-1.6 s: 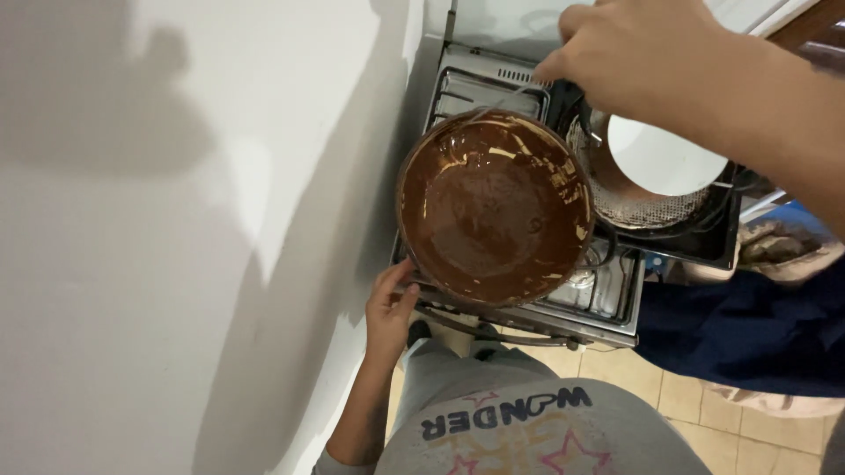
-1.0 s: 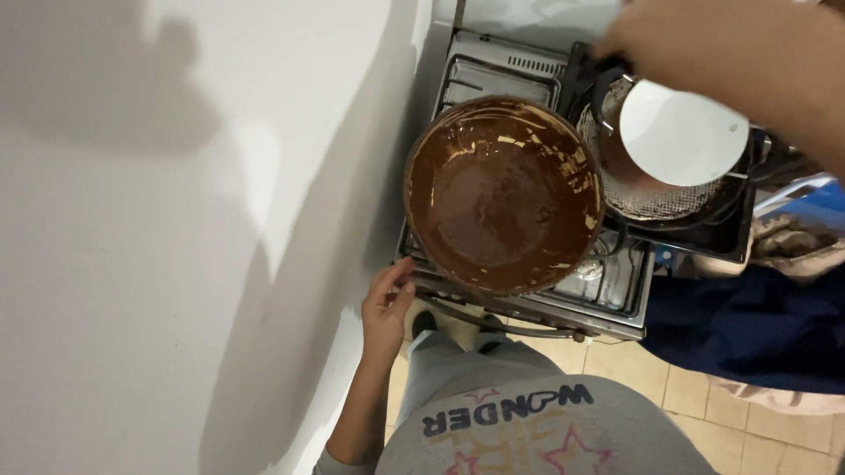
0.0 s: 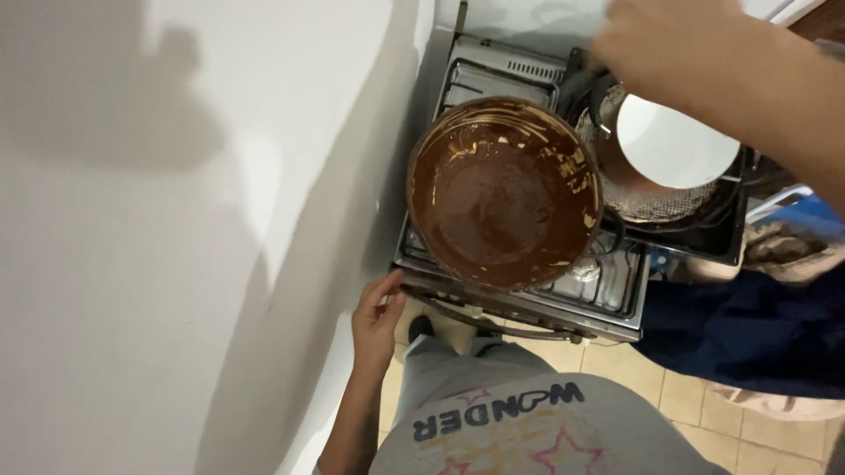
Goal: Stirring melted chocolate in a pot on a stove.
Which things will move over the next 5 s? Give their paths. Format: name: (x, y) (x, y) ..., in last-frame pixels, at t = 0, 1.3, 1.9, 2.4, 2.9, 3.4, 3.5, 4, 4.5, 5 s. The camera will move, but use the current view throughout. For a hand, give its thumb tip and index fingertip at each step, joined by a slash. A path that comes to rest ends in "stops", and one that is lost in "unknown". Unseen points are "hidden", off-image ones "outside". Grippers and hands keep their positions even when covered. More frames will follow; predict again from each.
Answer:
metal palette knife with wooden handle: hidden (672, 289) (685, 204) (580, 332) (623, 260) (688, 324) (703, 329) (643, 315) (701, 328) (688, 254)
left hand: (403, 296)/(400, 274) (444, 304)/(444, 275) (445, 305)/(443, 276) (446, 307)/(447, 278) (433, 310)/(435, 284) (438, 306)/(438, 274) (439, 307)/(438, 274) (447, 311)/(444, 276) (438, 304)/(434, 270) (578, 318)/(581, 282)
right hand: (638, 64)/(612, 61) (747, 291)/(716, 263) (751, 233)/(728, 206) (637, 377)/(618, 336) (724, 320)/(674, 274) (803, 403)/(742, 358) (816, 407)/(757, 360) (712, 374)/(684, 337) (785, 401)/(757, 352) (731, 328)/(720, 307)

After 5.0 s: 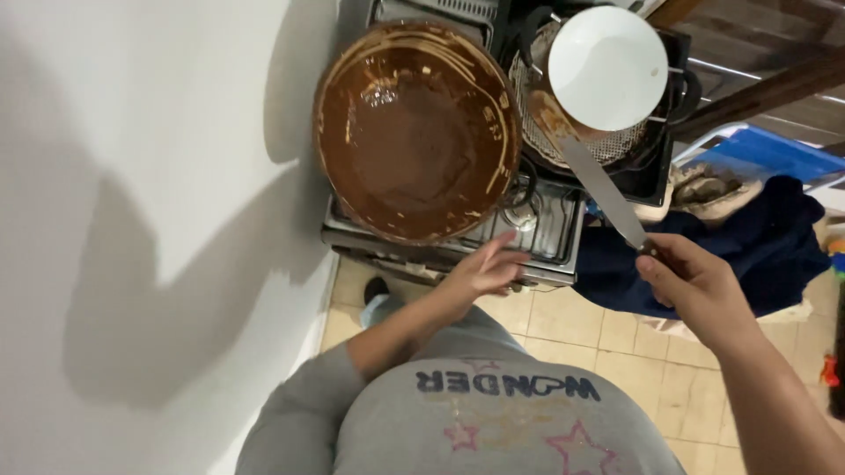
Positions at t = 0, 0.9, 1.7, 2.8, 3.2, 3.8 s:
pot of melted chocolate: (416, 132) (422, 150) stops
metal palette knife with wooden handle: (610, 201) (602, 172) (610, 182) (651, 215) (601, 187) (593, 192)
left hand: (510, 272)/(514, 237) (517, 242)/(521, 241) (481, 258)/(485, 262) (459, 265)/(464, 272) (460, 268)/(466, 269) (474, 276)/(474, 262)
right hand: (647, 270)/(639, 250) (647, 208)/(638, 182) (678, 203)/(646, 181) (706, 231)/(684, 241) (671, 225)/(641, 183) (660, 225)/(630, 200)

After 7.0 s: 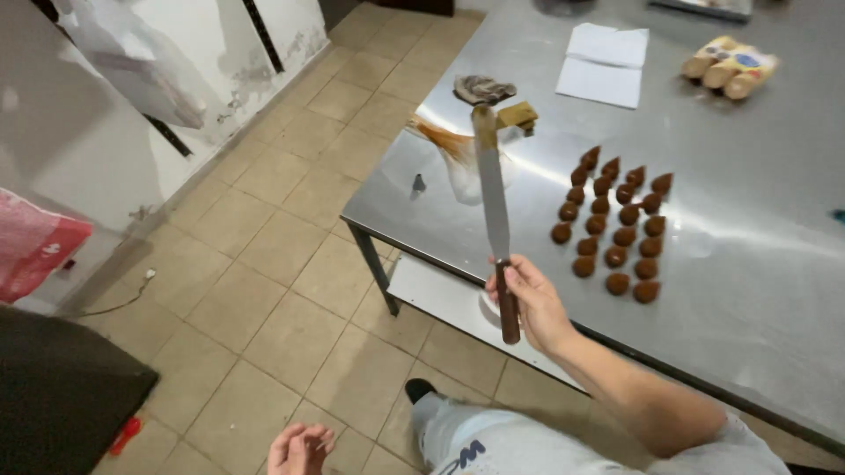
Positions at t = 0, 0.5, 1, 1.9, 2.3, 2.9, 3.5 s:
metal palette knife with wooden handle: (496, 222) (352, 46) (398, 15) outside outside outside outside
right hand: (508, 267)/(492, 258) (329, 64)/(333, 64) (374, 25)/(380, 23) outside outside outside outside

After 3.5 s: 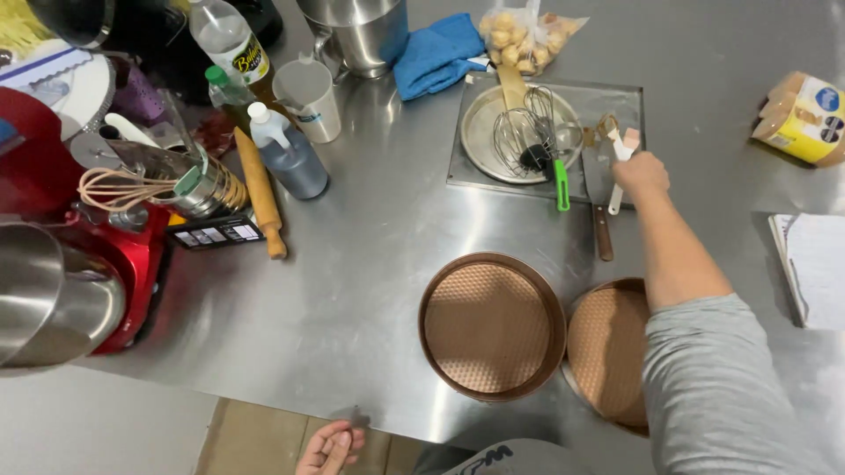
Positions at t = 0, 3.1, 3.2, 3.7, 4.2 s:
white silicone spatula: (621, 149) hidden hidden hidden (597, 420)
left hand: (344, 441)/(346, 427) outside outside outside outside

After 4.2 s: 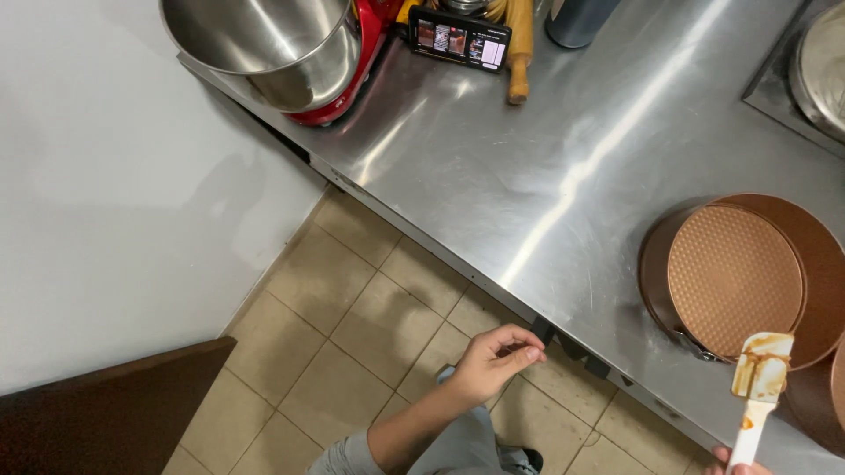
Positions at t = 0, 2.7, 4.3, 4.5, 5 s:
white silicone spatula: (754, 414) hidden outside outside outside
left hand: (533, 355)/(539, 349) (482, 128)/(475, 113) outside outside outside

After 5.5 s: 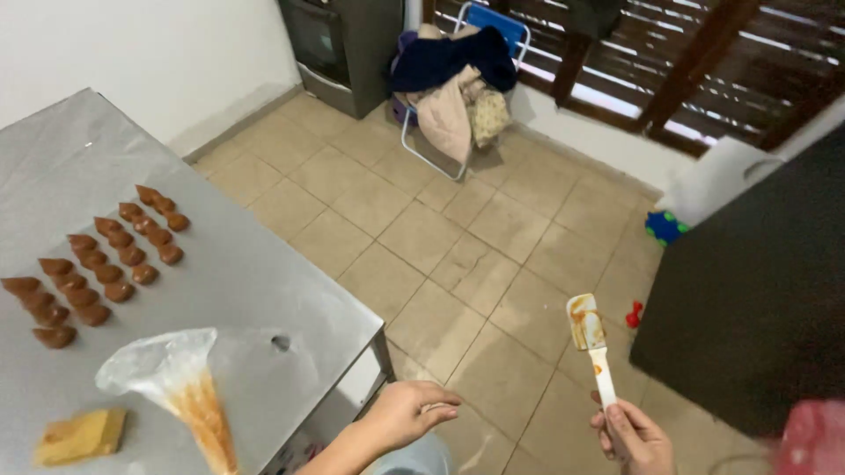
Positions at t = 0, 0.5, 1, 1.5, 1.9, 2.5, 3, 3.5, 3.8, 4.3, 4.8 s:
white silicone spatula: (602, 373) (538, 159) (477, 35) outside outside outside outside outside outside outside outside
left hand: (452, 414)/(454, 403) (459, 189)/(461, 188) (439, 49)/(440, 51) (343, 28)/(344, 31) outside outside outside stops
right hand: (615, 414)/(602, 401) (555, 172)/(544, 176) (494, 42)/(488, 48) outside outside outside outside outside outside outside outside

